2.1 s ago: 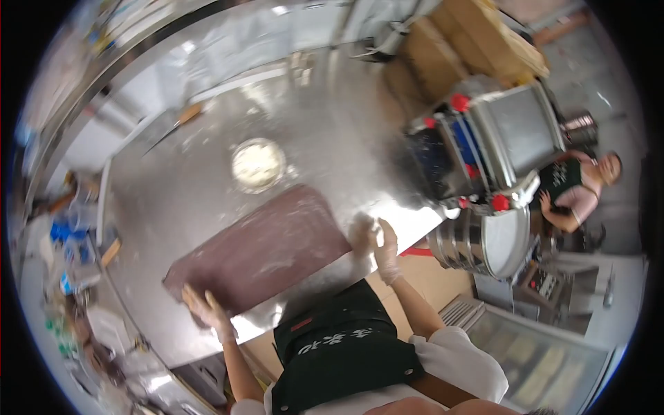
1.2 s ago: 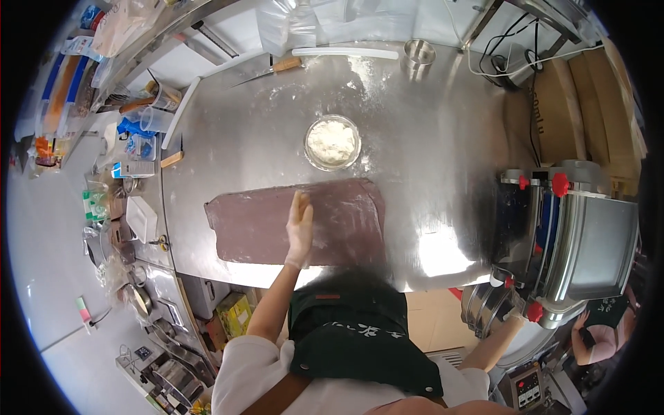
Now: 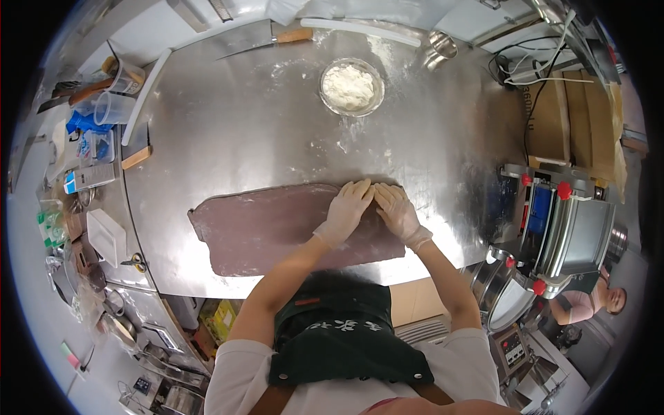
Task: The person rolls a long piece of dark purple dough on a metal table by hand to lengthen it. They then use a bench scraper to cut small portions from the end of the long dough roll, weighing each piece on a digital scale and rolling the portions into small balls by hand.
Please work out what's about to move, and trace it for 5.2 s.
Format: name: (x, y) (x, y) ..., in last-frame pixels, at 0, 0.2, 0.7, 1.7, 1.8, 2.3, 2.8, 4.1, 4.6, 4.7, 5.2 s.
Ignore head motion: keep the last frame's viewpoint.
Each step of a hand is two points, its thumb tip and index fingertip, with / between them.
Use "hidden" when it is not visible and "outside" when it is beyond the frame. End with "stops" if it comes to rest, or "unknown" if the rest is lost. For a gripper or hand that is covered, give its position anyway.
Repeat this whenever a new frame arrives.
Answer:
dark purple dough: (299, 227) (302, 227) (303, 229) (285, 233) (281, 235) (277, 237) (278, 235) (292, 234) (301, 228) stops
left hand: (367, 208)/(373, 193) (370, 217)/(374, 195) (317, 196)/(322, 182) (274, 221)/(280, 204) (257, 213)/(261, 195) (241, 225)/(244, 207) (218, 235)/(217, 215) (330, 171)/(317, 150) (364, 170)/(358, 146) (369, 175)/(361, 149) (356, 195)/(359, 178)
right hand: (380, 210)/(375, 194) (382, 215)/(376, 197) (329, 201)/(325, 183) (294, 219)/(288, 198) (281, 214)/(278, 192) (258, 219)/(253, 200) (235, 228)/(227, 211) (331, 167)/(345, 142) (369, 159)/(378, 138) (377, 161)/(381, 143) (381, 193)/(378, 181)

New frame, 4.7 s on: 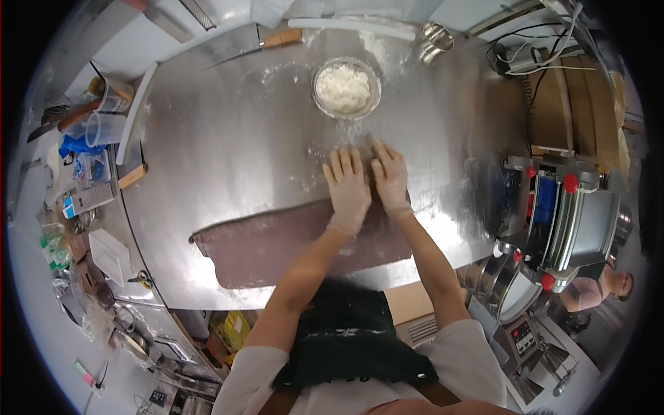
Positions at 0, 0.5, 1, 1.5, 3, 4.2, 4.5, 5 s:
dark purple dough: (303, 239) (306, 237) (304, 241) (301, 245) (287, 251) (304, 244) (305, 245) (312, 245)
left hand: (369, 174)/(359, 149) (357, 195)/(359, 178) (372, 230)/(374, 219) (305, 238)/(310, 223) (233, 218)/(217, 200) (339, 205)/(337, 202) (364, 198)/(362, 197) (386, 194)/(384, 192)
right hand: (376, 160)/(380, 140) (382, 192)/(379, 180) (379, 223)/(376, 203) (320, 240)/(309, 213) (236, 219)/(239, 199) (346, 192)/(347, 187) (371, 184)/(372, 183) (392, 178)/(391, 175)

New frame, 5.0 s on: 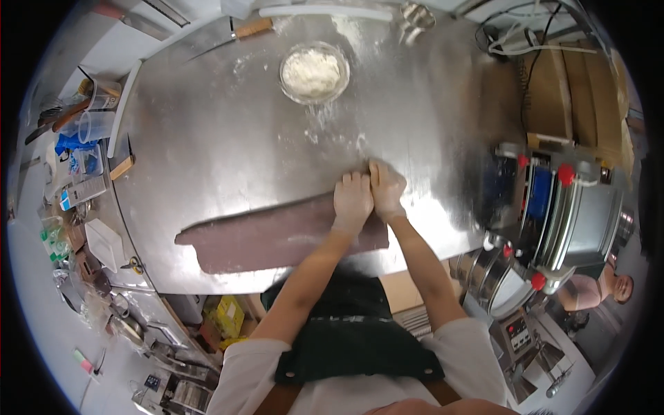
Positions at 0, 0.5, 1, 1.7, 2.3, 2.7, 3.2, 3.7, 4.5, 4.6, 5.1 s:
dark purple dough: (290, 231) (289, 232) (287, 236) (277, 242) (274, 244) (271, 243) (278, 239) (282, 242) (290, 243) (291, 241) (292, 248)
left hand: (366, 182)/(363, 180) (343, 212)/(344, 187) (346, 242)/(341, 209) (238, 231)/(224, 206) (223, 242)/(218, 227) (227, 228)/(226, 229) (275, 223)/(272, 227) (306, 217)/(304, 218) (354, 203)/(343, 205) (350, 207)/(338, 204) (338, 253)/(344, 234)
right hand: (372, 166)/(370, 162) (357, 211)/(345, 191) (357, 231)/(354, 213) (253, 245)/(242, 219) (229, 235)/(234, 223) (230, 228)/(235, 225) (277, 218)/(286, 221) (309, 208)/(314, 213) (359, 192)/(361, 193) (357, 198)/(361, 187) (363, 242)/(352, 232)

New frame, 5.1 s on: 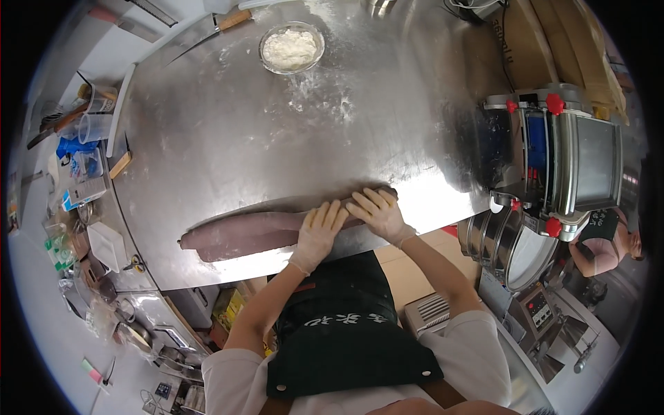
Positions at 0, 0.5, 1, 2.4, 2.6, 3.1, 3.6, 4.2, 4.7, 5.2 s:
dark purple dough: (288, 228) (285, 224) (273, 236) (280, 232) (282, 233) (288, 234) (298, 231) (292, 231) (292, 242) (287, 238)
left hand: (338, 230)/(342, 208) (276, 216)/(265, 182) (229, 245)/(225, 229) (280, 228)/(278, 220) (284, 226)/(281, 219) (335, 211)/(330, 200) (366, 197)/(358, 197) (342, 226)/(341, 196) (352, 247)/(351, 227) (272, 255)/(267, 230)
right hand: (363, 214)/(349, 204) (325, 226)/(316, 197) (250, 252)/(236, 234) (285, 224)/(288, 224) (282, 224)/(283, 223) (339, 199)/(345, 202) (370, 184)/(372, 190) (360, 223)/(344, 194) (365, 239)/(359, 221) (284, 254)/(273, 232)

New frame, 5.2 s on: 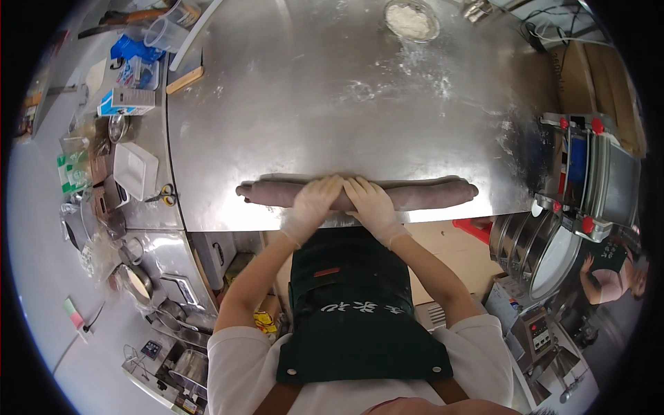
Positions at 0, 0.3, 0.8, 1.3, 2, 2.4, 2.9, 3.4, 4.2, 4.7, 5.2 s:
dark purple dough: (356, 195) (350, 205) (353, 206) (355, 202) (350, 151) (354, 176) (358, 176) (372, 153) (359, 162) (362, 155) (362, 149)
left hand: (334, 212)/(338, 183) (338, 226)/(332, 191) (301, 230)/(293, 190) (276, 214)/(285, 190) (296, 156)/(275, 118) (309, 190)/(296, 161) (297, 177)/(283, 153) (259, 166)/(236, 149) (421, 190)/(423, 157) (419, 169)/(422, 142) (387, 151)/(382, 121)
right hand: (348, 212)/(345, 185) (343, 224)/(344, 194) (343, 231)/(340, 189) (434, 199)/(429, 174) (415, 148)/(430, 114) (400, 180)/(409, 155) (420, 167)/(432, 145) (456, 177)/(467, 161) (427, 176)/(436, 154) (440, 161)/(442, 142) (445, 147)/(451, 130)

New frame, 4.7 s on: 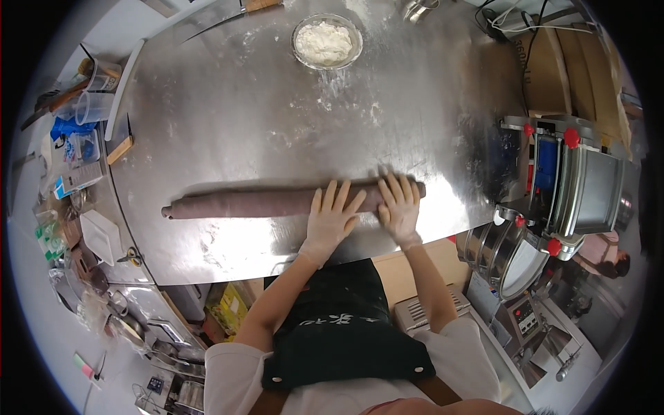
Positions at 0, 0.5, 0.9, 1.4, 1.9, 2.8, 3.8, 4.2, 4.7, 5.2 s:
dark purple dough: (294, 202) (293, 197) (298, 223) (296, 219) (282, 185) (275, 189) (269, 205) (273, 200) (282, 221) (279, 228)
left hand: (357, 207)/(356, 179) (319, 195)/(309, 165) (296, 242)/(286, 215) (279, 227)/(271, 201) (242, 194)/(224, 165) (213, 217)/(207, 186) (222, 213)/(200, 188) (213, 217)/(200, 192) (260, 238)/(245, 214) (245, 242)/(234, 218)
right hand: (379, 195)/(380, 173) (385, 179)/(390, 157) (347, 228)/(354, 200) (360, 207)/(368, 181) (291, 185)/(292, 151) (251, 213)/(237, 180) (227, 212)/(228, 187) (226, 222)/(222, 197) (276, 237)/(270, 212) (300, 229)/(304, 201)

